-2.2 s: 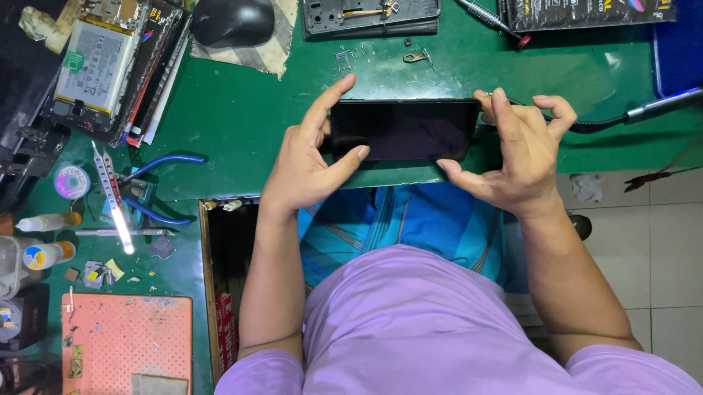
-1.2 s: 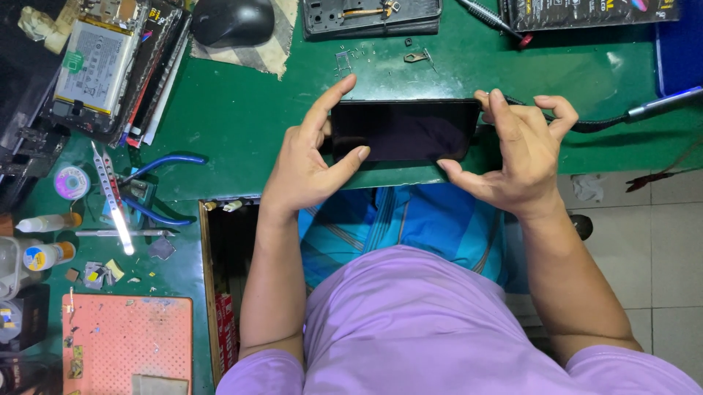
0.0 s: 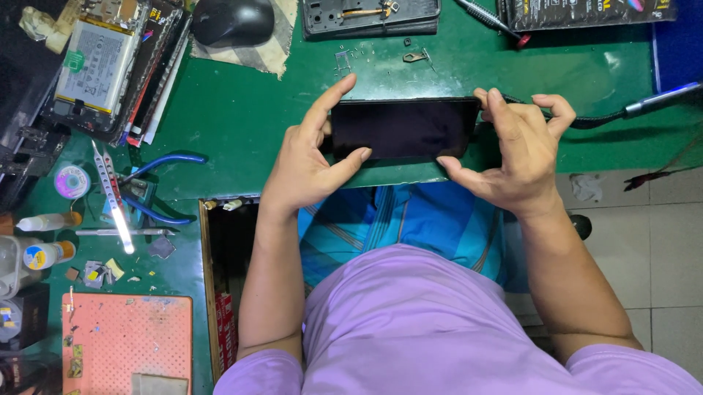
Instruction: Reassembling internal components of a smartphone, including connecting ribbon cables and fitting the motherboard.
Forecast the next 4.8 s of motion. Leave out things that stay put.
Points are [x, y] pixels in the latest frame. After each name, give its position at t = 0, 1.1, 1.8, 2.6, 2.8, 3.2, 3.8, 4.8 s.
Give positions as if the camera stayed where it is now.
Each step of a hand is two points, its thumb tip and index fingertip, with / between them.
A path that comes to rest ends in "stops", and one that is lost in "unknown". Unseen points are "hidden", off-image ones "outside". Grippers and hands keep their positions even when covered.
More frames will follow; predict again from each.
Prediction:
black smartphone with open back: [404, 128] [418, 155] [420, 152] [407, 142] [405, 142] [405, 142] [405, 142] [401, 136]
braided multi-head charging cable: [587, 123] [597, 126] [603, 128] [589, 132] [586, 133] [586, 132] [586, 132] [582, 124]
left hand: [365, 150]/[350, 81] [353, 144]/[375, 162] [374, 148]/[375, 144] [358, 145]/[354, 113] [357, 141]/[352, 104] [358, 142]/[350, 99] [361, 142]/[348, 92] [350, 118]/[339, 68]
right hand: [440, 147]/[495, 91] [495, 146]/[478, 143] [471, 135]/[474, 140] [464, 135]/[482, 101] [464, 137]/[482, 99] [491, 134]/[487, 99] [477, 139]/[490, 95] [469, 141]/[477, 114]

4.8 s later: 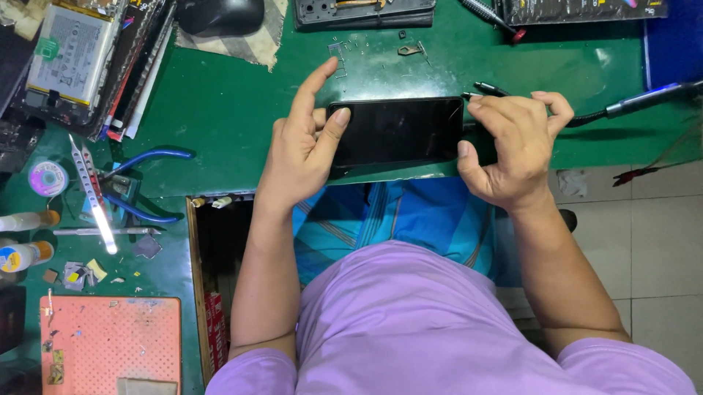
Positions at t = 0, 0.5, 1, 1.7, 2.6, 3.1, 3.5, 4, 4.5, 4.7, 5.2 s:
left hand: [342, 113]/[331, 61] [339, 103]/[323, 48] [342, 106]/[322, 50] [366, 135]/[327, 57] [367, 136]/[332, 61] [367, 138]/[332, 62] stops
right hand: [463, 138]/[471, 110] [462, 143]/[465, 135] [439, 160]/[426, 155] [436, 153]/[437, 144] [447, 149]/[448, 139] [447, 149]/[449, 141] [447, 148]/[449, 141] [455, 148]/[465, 128] [442, 154]/[461, 126] [441, 154]/[460, 127] [449, 150]/[460, 130]

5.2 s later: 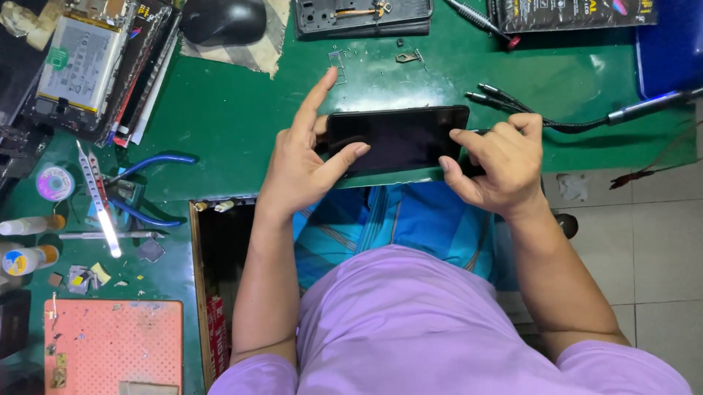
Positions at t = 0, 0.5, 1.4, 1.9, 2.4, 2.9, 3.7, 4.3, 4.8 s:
left hand: [364, 146]/[333, 73] [364, 151]/[360, 138] [372, 150]/[365, 142] [374, 150]/[367, 137] [374, 152]/[369, 141] [368, 147]/[364, 141] [368, 142]/[365, 136] [369, 148]/[362, 142] [370, 148]/[364, 145]
right hand: [444, 154]/[455, 135] [440, 138]/[442, 131] [407, 132]/[411, 135] [409, 129]/[411, 140] [410, 130]/[413, 140] [408, 125]/[403, 134] [401, 121]/[398, 129] [405, 128]/[405, 139] [403, 131]/[401, 141]

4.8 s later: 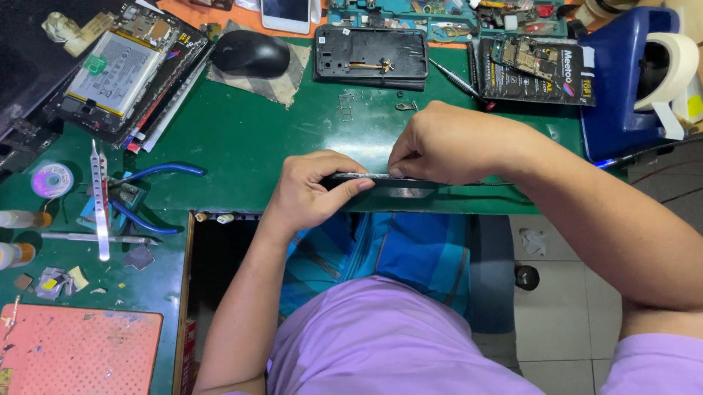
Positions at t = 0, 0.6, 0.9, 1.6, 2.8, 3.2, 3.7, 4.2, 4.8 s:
black smartphone with open back: [388, 180] [387, 178] [386, 179] [386, 180] [385, 169] [382, 172] [357, 186] [218, 295] [137, 304]
braided multi-head charging cable: [502, 183] [502, 183] [502, 183] [502, 183] [528, 180] [516, 175] [489, 207] stops
left hand: [369, 181]/[364, 177] [371, 181]/[364, 176] [371, 180]/[363, 175] [371, 180]/[363, 177] [356, 163]/[349, 119] [349, 157]/[337, 110] [327, 159]/[312, 117] [129, 325]/[119, 293] [101, 349]/[35, 346]
right hand: [398, 169]/[395, 178] [401, 165]/[402, 180] [402, 165]/[403, 181] [401, 167]/[408, 182] [447, 181]/[451, 163] [443, 187]/[446, 183] [446, 199]/[462, 184] [316, 261]/[313, 248] [219, 193]/[228, 178]

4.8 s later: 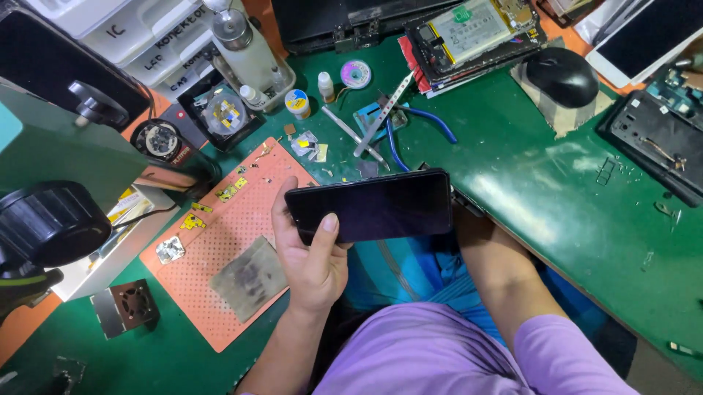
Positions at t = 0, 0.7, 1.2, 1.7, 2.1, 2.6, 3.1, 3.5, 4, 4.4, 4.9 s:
black smartphone with open back: [369, 207] [368, 211] [355, 194] [371, 171] [360, 181] [377, 189] [388, 195] [401, 189] [404, 192] stops
single black charging cable: hidden hidden hidden [478, 257] [483, 227] [484, 228] [486, 230] [486, 232] [473, 239] stops
left hand: [329, 220]/[292, 184] [329, 221]/[291, 191] [312, 212]/[306, 186] [326, 159]/[341, 153] [316, 168]/[332, 165] [336, 172]/[347, 167] [352, 184]/[352, 179] [345, 201]/[360, 202] [361, 207]/[376, 201] stops
right hand: [433, 162]/[442, 155] [434, 134]/[435, 126] [458, 218]/[458, 213] [476, 279]/[464, 267] [481, 233]/[471, 227] [484, 230]/[475, 230] [476, 227]/[471, 231] [471, 234]/[468, 232] [462, 245]/[464, 239] stops

